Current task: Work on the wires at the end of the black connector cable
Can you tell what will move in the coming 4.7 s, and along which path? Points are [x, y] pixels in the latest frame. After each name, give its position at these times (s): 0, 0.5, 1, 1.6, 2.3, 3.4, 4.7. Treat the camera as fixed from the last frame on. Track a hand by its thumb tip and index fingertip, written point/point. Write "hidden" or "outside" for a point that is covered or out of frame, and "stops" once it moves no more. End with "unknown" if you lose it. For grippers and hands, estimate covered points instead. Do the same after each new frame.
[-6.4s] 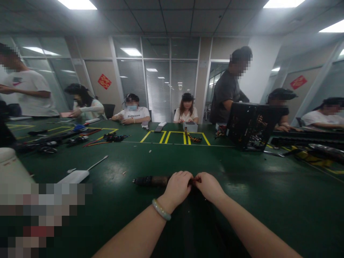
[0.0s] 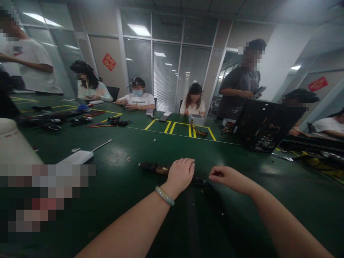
left hand: [194, 164]/[196, 162] [197, 179]/[196, 176] [192, 180]/[191, 171] [200, 181]/[201, 173] [200, 181]/[201, 178] stops
right hand: [209, 179]/[209, 180] [204, 191]/[205, 192] [204, 185]/[206, 187] stops

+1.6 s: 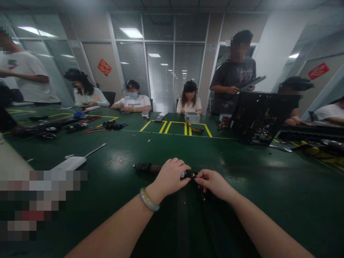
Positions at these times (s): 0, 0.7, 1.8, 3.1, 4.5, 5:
left hand: [190, 179]/[191, 170] [191, 179]/[191, 176] stops

